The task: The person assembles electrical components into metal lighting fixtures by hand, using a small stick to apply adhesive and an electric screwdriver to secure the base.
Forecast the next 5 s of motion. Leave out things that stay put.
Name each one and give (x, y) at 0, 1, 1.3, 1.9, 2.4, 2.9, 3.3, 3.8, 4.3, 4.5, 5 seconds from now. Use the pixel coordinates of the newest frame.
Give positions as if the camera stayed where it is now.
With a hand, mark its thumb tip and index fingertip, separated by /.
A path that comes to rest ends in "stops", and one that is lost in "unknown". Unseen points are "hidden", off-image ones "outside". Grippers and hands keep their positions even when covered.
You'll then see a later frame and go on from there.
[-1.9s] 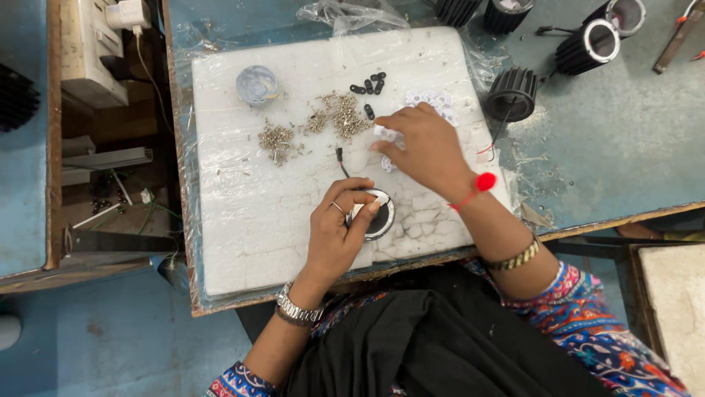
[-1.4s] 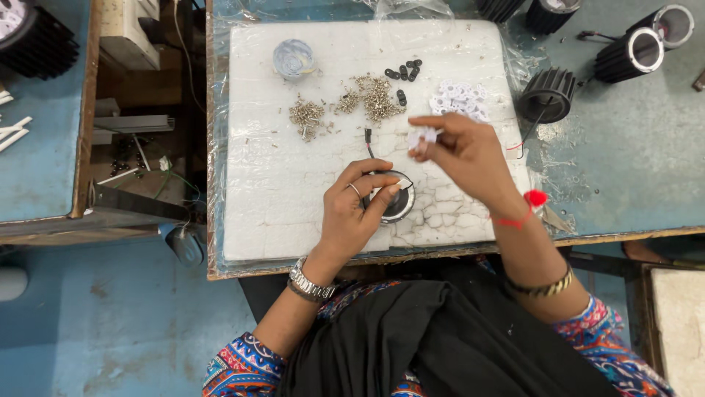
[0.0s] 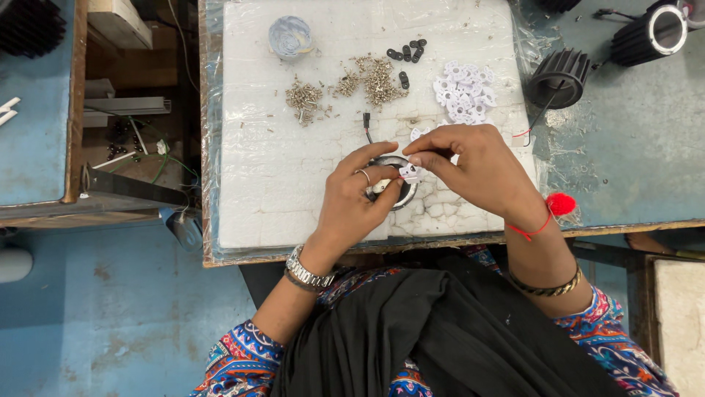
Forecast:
black finned lamp housing with silver rim and cable: (391, 183) (382, 186) (379, 184) (371, 193) stops
white plastic LED holder: (410, 173) (391, 177) (388, 171) (372, 153) (374, 150) (380, 163) (388, 176) (382, 180) (391, 192) stops
small square LED chip: (401, 180) (388, 182) (387, 174) (370, 158) (371, 154) hidden hidden hidden hidden hidden hidden
left hand: (397, 181)/(398, 172) (389, 182)/(391, 171) (387, 173)/(382, 174) (370, 155)/(362, 159) (370, 152)/(362, 157) (372, 160)/(370, 165) (381, 180)/(374, 183) (379, 192)/(380, 183) (383, 192)/(379, 192) (383, 194)/(378, 197) (384, 196)/(376, 203)
right hand: (414, 158)/(407, 148) (395, 171)/(397, 165) (398, 166)/(401, 154) (385, 168)/(390, 165) (385, 163)/(391, 157) (393, 174)/(391, 145) (395, 176)/(389, 167) (385, 180)/(381, 173) (394, 194)/(389, 184) (394, 197)/(390, 184) (392, 201)/(389, 187)

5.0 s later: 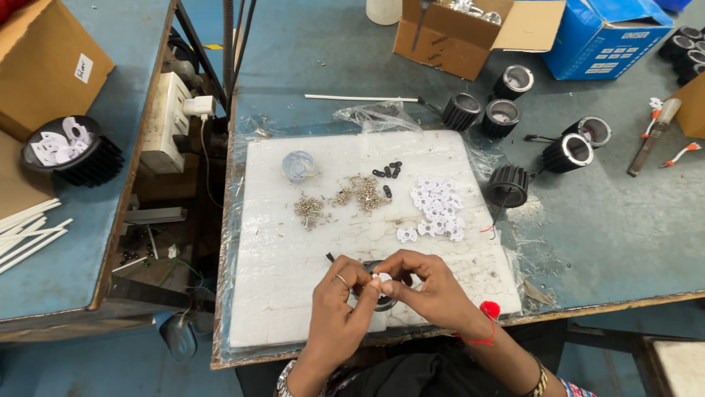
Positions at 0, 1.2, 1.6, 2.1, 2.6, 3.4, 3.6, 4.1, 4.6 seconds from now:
white plastic LED holder: (382, 281) (384, 276) (386, 283) (373, 267) (362, 275) (346, 267) stops
small flat applicator stick: hidden hidden hidden hidden hidden (280, 180) (276, 169) (273, 168) (283, 169)
left hand: (374, 281)/(367, 287) (372, 292)/(373, 284) (377, 289)/(381, 283) (368, 267)/(366, 276) (354, 276)/(356, 284) (340, 269)/(339, 282) stops
right hand: (382, 286)/(378, 275) (390, 272)/(385, 271) (392, 278)/(387, 277) (378, 259)/(370, 256) (367, 267)/(358, 263) (292, 176)/(297, 172) (286, 161)/(293, 160) (282, 157)/(293, 160) (289, 163)/(299, 164)

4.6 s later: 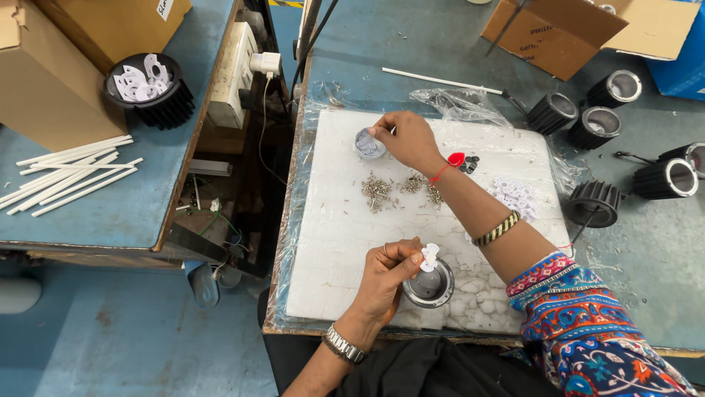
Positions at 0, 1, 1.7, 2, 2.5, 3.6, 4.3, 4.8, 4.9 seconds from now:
black finned lamp housing with silver rim and cable: (427, 283) (391, 263) (400, 270) (402, 272) (411, 272) (432, 279) (441, 293) stops
white plastic LED holder: (428, 257) (387, 218) (397, 219) (401, 221) (405, 221) (413, 225) (431, 257) (452, 258) (454, 254)
small flat applicator stick: (371, 138) (399, 143) (421, 223) (419, 229) (425, 231) (455, 227) (378, 111) (367, 141) (371, 146)
small square LED chip: hidden hidden (397, 220) (401, 222) (407, 222) (414, 226) hidden hidden hidden
left hand: (423, 258)/(416, 271) (382, 227)/(386, 230) (390, 225)/(398, 228) (393, 226)/(401, 230) (401, 225)/(408, 228) (405, 231)/(412, 233) (421, 259)/(422, 263) (442, 260)/(440, 265) (444, 257)/(442, 262)
right hand: (370, 131)/(378, 135) (401, 141)/(401, 141) (435, 230)/(438, 218) (430, 236)/(434, 226) (436, 238)/(436, 227) (457, 235)/(459, 227) (381, 108)/(382, 106) (372, 143)/(373, 142) (374, 147)/(374, 146)

